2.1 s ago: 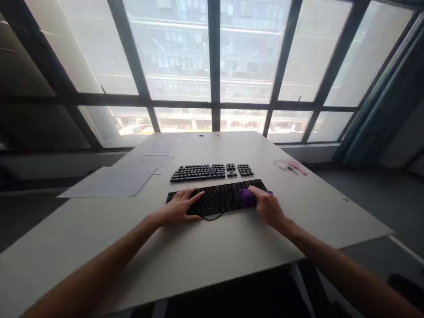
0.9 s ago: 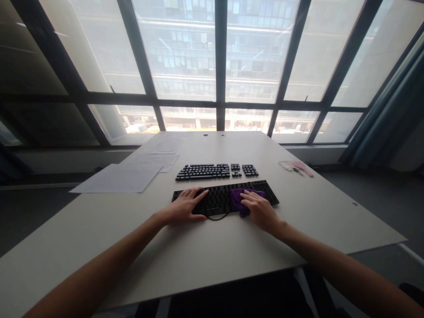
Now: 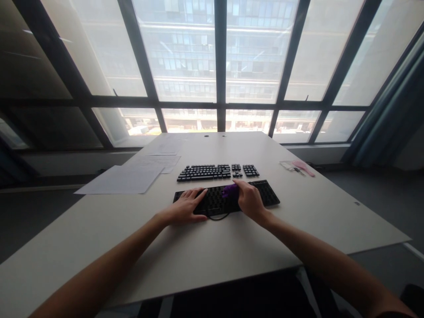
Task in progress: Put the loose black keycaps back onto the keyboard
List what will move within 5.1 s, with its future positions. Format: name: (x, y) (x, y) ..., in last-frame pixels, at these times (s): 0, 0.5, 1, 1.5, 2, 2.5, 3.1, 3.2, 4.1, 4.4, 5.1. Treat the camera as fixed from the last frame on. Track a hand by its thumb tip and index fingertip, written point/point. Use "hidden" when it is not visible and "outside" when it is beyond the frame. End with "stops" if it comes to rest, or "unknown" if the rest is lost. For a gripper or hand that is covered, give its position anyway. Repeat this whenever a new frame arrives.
purple cloth: (231, 192) (217, 199) (191, 205) (189, 207) (187, 214) (210, 211) (197, 197) (195, 198) (212, 191) (214, 194) (289, 178)
left hand: (207, 219)/(209, 190) (187, 225)/(192, 188) (176, 229)/(185, 190) (177, 230)/(184, 190) (174, 231)/(183, 190) (176, 231)/(183, 191) (175, 230)/(183, 186) (175, 229)/(183, 186) (196, 219)/(198, 182) (199, 223)/(202, 188) (198, 220)/(201, 187)
right hand: (240, 189)/(231, 180) (229, 193)/(220, 191) (187, 217)/(174, 217) (190, 215)/(181, 220) (189, 224)/(171, 225) (227, 217)/(208, 221) (189, 207)/(175, 203) (189, 210)/(176, 205) (219, 192)/(207, 184) (212, 207)/(201, 201) (292, 174)/(287, 169)

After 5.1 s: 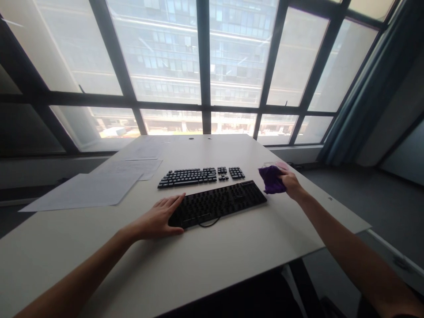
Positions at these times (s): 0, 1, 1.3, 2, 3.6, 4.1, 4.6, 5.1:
purple cloth: (272, 179) (300, 189) (296, 188) (306, 187) (293, 181) stops
right hand: (275, 175)/(270, 170) (315, 189)/(314, 190) (293, 185)/(291, 182) (296, 182)/(309, 183) (253, 182)/(252, 189) (253, 182)/(251, 186) (253, 181)/(251, 185) (255, 180)/(256, 186)

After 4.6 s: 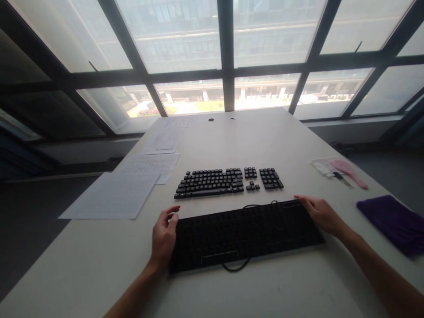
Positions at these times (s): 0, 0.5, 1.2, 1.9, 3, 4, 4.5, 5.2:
small black keycap: (176, 196) (176, 196) (176, 196) (177, 197) (165, 258) (174, 270) stops
small black keycap: (182, 195) (182, 195) (182, 195) (182, 195) (178, 247) (179, 268) stops
right hand: (298, 197)/(291, 197) (301, 193)/(298, 197) (308, 192)/(304, 193) (190, 196)/(189, 194) (183, 247)/(180, 247) (185, 269)/(179, 272) (182, 268)/(177, 272) (183, 267)/(178, 269)

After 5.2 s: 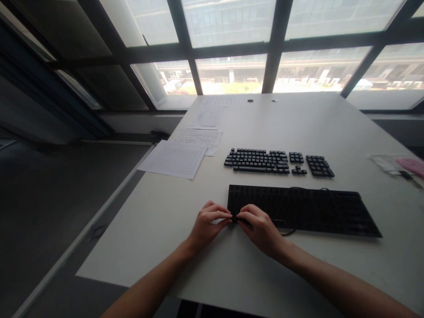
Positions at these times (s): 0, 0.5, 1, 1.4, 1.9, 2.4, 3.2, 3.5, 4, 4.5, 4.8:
left hand: (231, 220)/(234, 218) (232, 219)/(235, 219) (231, 217)/(232, 215) (231, 217)/(232, 216) (232, 219)/(235, 221) (233, 219)/(236, 220) (229, 221)/(235, 220) (230, 220)/(235, 220) (230, 219)/(234, 219) (229, 185)/(231, 182) (234, 169)/(238, 167)
right hand: (240, 220)/(236, 220) (238, 219)/(237, 225) (239, 219)/(238, 227) (239, 219)/(241, 229) (239, 219)/(241, 228) (239, 219)/(241, 228) (239, 220)/(242, 228) (239, 221)/(240, 227) (246, 221)/(238, 221) (256, 190)/(249, 187) (255, 172)/(253, 173)

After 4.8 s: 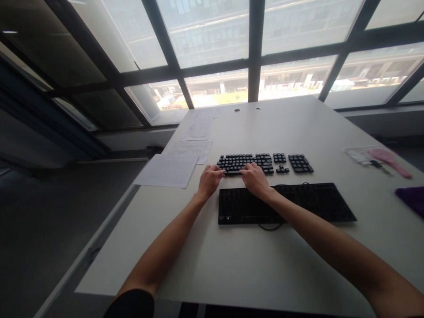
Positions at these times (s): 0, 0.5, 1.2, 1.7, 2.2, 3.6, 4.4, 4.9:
small black keycap: (225, 173) (224, 179) (237, 217) (236, 218) (235, 216) hidden hidden hidden
long black spacebar keycap: (238, 173) (238, 175) (251, 190) (259, 200) (260, 205) (252, 215) stops
left hand: (224, 175)/(227, 172) (225, 178)/(226, 177) (239, 220)/(240, 219) (237, 220)/(239, 221) (235, 216)/(236, 217) (244, 216)/(246, 211) (243, 217)/(246, 213) (242, 219)/(250, 215)
right hand: (243, 175)/(241, 176) (240, 175)/(240, 178) (255, 192)/(251, 193) (266, 203)/(261, 203) (267, 204)/(263, 206) (262, 216)/(258, 214) (265, 214)/(259, 217) (263, 215)/(264, 222)

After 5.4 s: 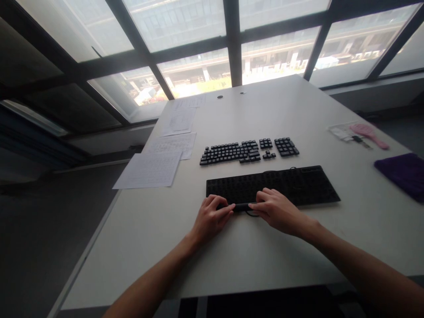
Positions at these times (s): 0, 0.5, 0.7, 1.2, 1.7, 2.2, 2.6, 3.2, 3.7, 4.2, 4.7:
small black keycap: hidden hidden hidden (243, 161) (242, 162) (242, 163) (253, 187) (268, 203) stops
small black keycap: hidden hidden hidden (248, 161) (247, 161) (246, 161) (260, 175) (273, 200) stops
left hand: (230, 212)/(236, 206) (227, 210)/(230, 211) (228, 210)/(229, 211) (232, 210)/(238, 202) (241, 162)/(242, 160) (242, 164)/(243, 164) (252, 187)/(253, 185) (265, 206)/(267, 204) stops
right hand: (255, 209)/(251, 210) (262, 210)/(261, 212) (262, 209)/(261, 211) (261, 207)/(254, 204) (249, 161)/(248, 164) (246, 160)/(246, 163) (260, 175)/(258, 177) (273, 203)/(271, 204) (274, 202)/(272, 208) stops

